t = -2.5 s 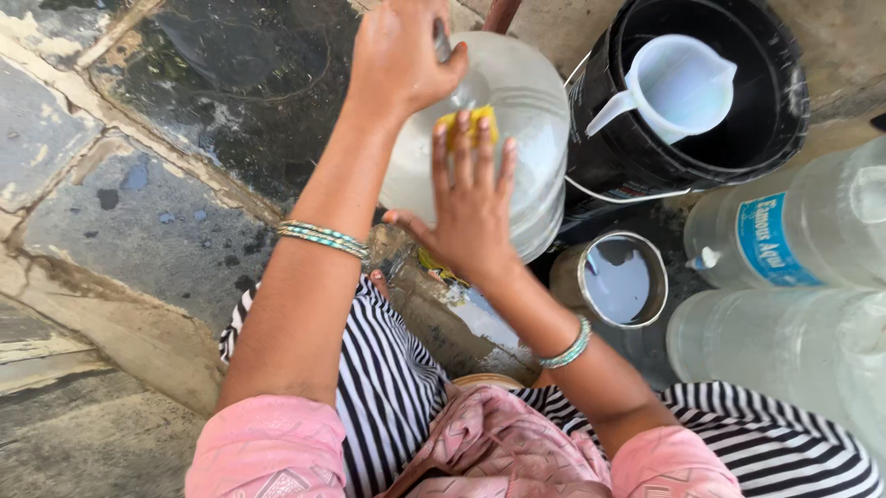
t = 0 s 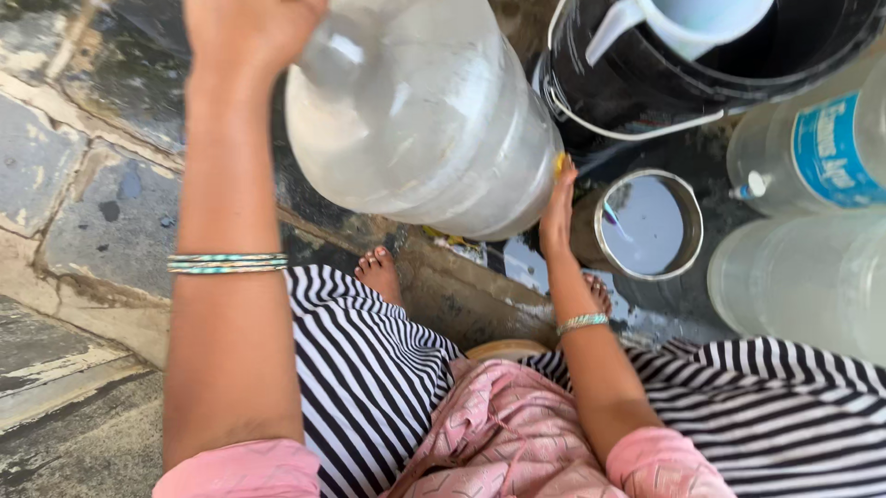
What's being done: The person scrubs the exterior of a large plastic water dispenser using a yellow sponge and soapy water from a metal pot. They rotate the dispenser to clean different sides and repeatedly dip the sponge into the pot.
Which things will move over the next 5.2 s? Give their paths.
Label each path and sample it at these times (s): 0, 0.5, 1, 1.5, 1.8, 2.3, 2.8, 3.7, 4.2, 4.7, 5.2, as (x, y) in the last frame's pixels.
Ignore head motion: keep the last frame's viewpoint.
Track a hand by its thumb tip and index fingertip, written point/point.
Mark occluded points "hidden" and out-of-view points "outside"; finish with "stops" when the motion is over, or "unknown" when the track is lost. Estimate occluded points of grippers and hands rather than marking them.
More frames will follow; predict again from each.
large clear plastic water jug: hidden (429, 115) (430, 125) (430, 135) (427, 137) (433, 134) (431, 137) (441, 126) (431, 132) stops
yellow sponge: (559, 165) (547, 152) (527, 144) (501, 132) (566, 191) (518, 181) (584, 203) (539, 131) (571, 167) (539, 148) (462, 132)
right hand: (569, 166)/(566, 146) (541, 181)/(555, 144) (611, 182)/(551, 176) (507, 202)/(508, 132) (563, 202)/(572, 178) (500, 236)/(520, 182) (586, 204)/(589, 192) (540, 152)/(540, 142) (567, 169)/(570, 150) (535, 205)/(560, 143) (456, 262)/(478, 156)

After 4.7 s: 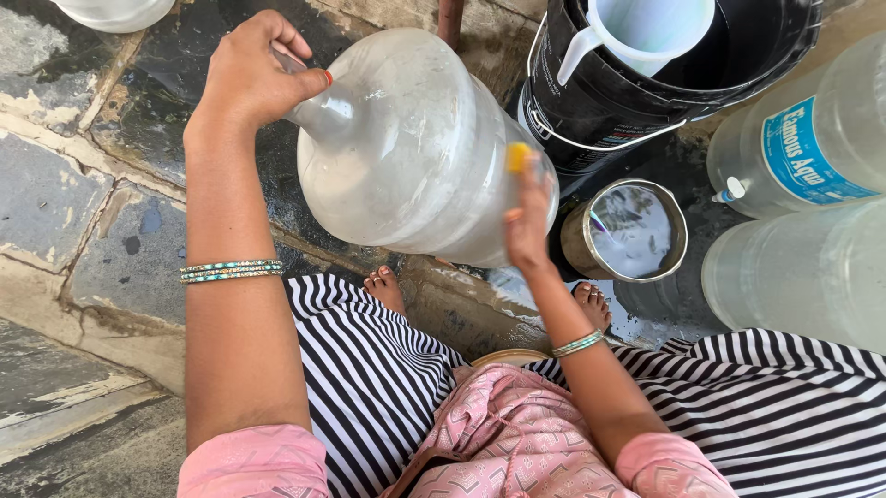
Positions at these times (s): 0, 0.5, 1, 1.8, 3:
yellow sponge: (518, 158) (446, 144) (451, 110) (395, 128) (465, 69)
left hand: (323, 82)/(297, 58) (338, 76)/(312, 52) (332, 72)/(299, 57) (363, 62)/(329, 24) (376, 50)/(343, 34)
right hand: (517, 208)/(538, 153) (447, 258)/(461, 164) (450, 225)/(451, 130) (397, 207)/(399, 129) (447, 135)/(458, 74)

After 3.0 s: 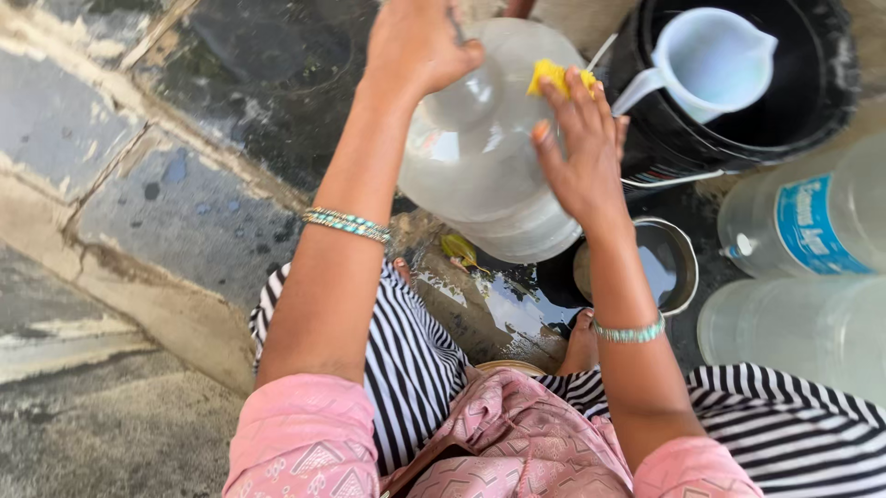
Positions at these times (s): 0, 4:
large clear plastic water jug: (498, 138) (468, 164)
yellow sponge: (559, 79) (583, 193)
left hand: (476, 45)/(448, 23) (397, 60)/(374, 51)
right hand: (528, 135)/(549, 82) (578, 210)/(584, 189)

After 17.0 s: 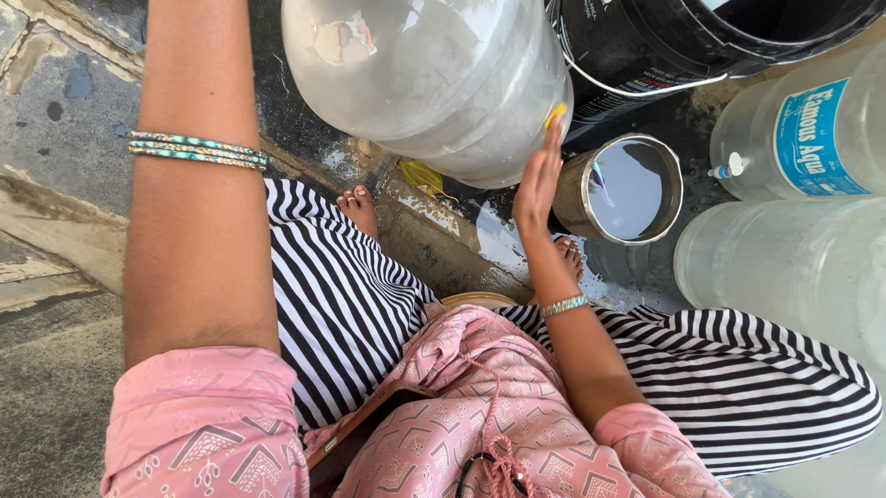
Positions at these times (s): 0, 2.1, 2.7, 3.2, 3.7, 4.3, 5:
large clear plastic water jug: hidden hidden hidden (424, 42) (431, 35) (445, 32) (449, 31)
yellow sponge: (555, 116) outside outside outside (344, 41) (356, 55) (371, 73)
right hand: (533, 158)/(552, 114) (530, 73)/outside outside outside (311, 141)/(310, 59) (285, 158)/(265, 89) (341, 172)/(344, 89)

